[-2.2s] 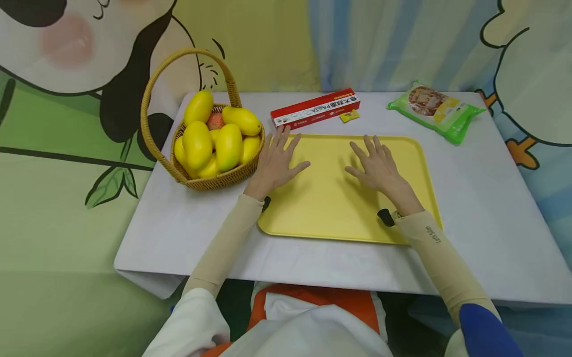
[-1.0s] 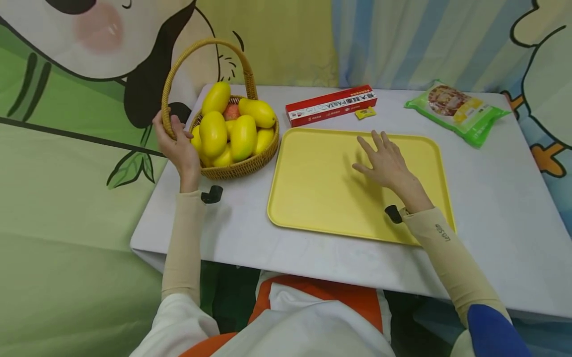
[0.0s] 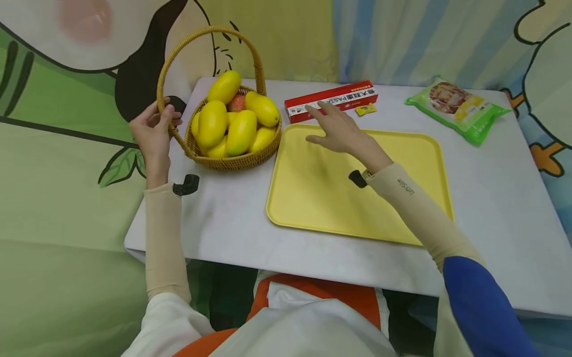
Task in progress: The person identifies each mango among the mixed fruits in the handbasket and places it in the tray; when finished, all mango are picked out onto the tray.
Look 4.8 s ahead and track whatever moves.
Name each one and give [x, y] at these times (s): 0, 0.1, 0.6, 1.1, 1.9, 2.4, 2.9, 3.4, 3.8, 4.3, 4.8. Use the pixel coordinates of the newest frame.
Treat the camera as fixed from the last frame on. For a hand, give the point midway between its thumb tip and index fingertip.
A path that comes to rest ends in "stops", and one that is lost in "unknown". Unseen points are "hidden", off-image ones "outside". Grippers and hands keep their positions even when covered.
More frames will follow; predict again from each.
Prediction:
yellow mango: [263, 108] [263, 108] [258, 105] [256, 103] [289, 91] [307, 125] [306, 133] [312, 132] stops
yellow mango with green tip: [241, 132] [241, 132] [241, 132] [241, 132] [241, 132] [241, 132] [241, 132] [241, 132] [241, 132] [241, 132] [238, 145]
left hand: [167, 101] [167, 101] [167, 99] [169, 101] [172, 101] [171, 100] [168, 101] [170, 102] [173, 104] [171, 108] [169, 112]
right hand: [305, 122] [290, 114] [254, 105] [255, 107] [289, 94] [307, 127] [304, 133] [298, 123] [259, 119] [241, 137] [237, 146]

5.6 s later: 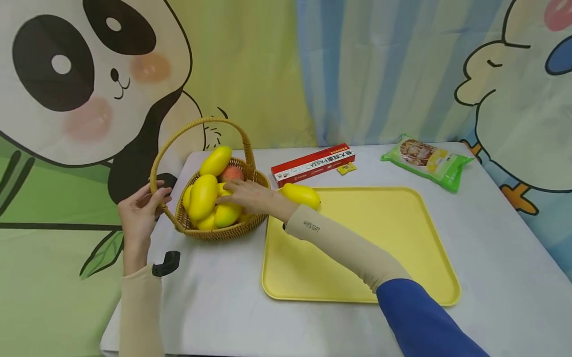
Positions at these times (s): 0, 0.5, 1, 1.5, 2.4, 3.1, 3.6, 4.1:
yellow mango with green tip: [228, 208] [235, 190] [284, 185] [283, 215] [286, 231] [290, 225] stops
right hand: [222, 210] [235, 192] [283, 187] [283, 216] [281, 232] [273, 223] [241, 207] [238, 213]

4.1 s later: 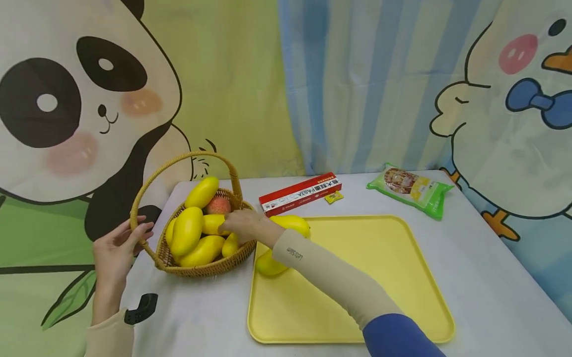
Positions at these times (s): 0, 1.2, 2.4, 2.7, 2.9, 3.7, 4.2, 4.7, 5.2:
yellow mango: [232, 243] [229, 246] [308, 221] [319, 227] [318, 230] stops
right hand: [225, 242] [224, 247] [306, 221] [318, 228] [316, 232] [314, 237] [297, 225] [242, 215] [223, 218]

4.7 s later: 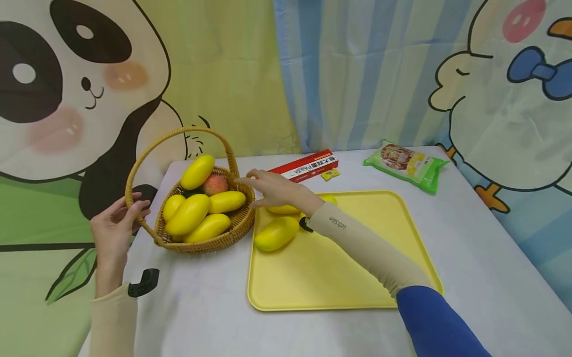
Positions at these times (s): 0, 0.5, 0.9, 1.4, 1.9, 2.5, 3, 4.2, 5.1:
yellow mango: [226, 202] [226, 202] [220, 203] [218, 204] [219, 206] [220, 209] [216, 208] [309, 185] [358, 194]
right hand: [239, 195] [220, 198] [214, 202] [211, 204] [214, 203] [215, 208] [211, 208] [305, 186] [355, 196]

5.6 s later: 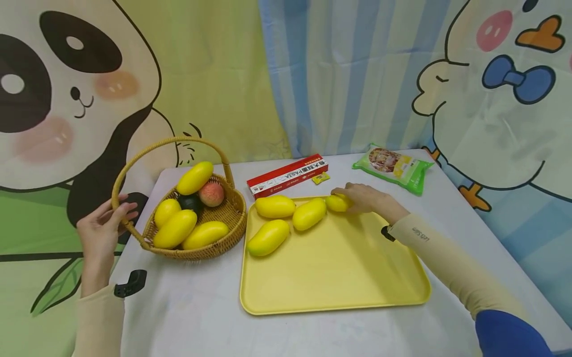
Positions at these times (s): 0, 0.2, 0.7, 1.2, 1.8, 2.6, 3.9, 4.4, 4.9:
yellow mango: [206, 235] [206, 235] [206, 235] [206, 235] [206, 235] [197, 238] [210, 220] [223, 213] [242, 226]
right hand: [336, 204] [336, 205] [337, 207] [288, 193] [208, 217] [198, 239] [213, 220] [224, 213] [244, 226]

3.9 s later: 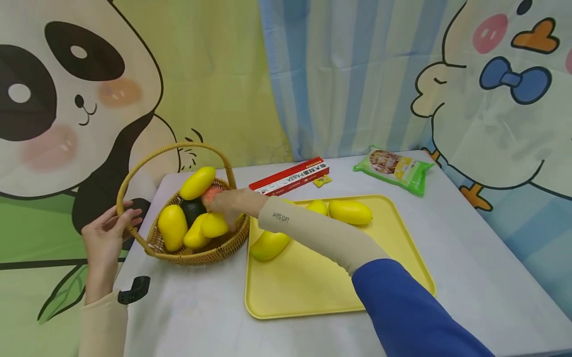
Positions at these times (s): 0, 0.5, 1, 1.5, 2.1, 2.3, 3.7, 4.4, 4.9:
yellow mango: [214, 224] [227, 216] [246, 229] [264, 258] [273, 276] [274, 276] [272, 278] [277, 274] [277, 274]
yellow mango: [197, 233] [197, 233] [197, 233] [197, 233] [197, 233] [197, 233] [197, 233] [197, 233] [213, 234]
right hand: [217, 224] [228, 217] [249, 230] [266, 258] [274, 275] [275, 276] [270, 277] [217, 220] [215, 229]

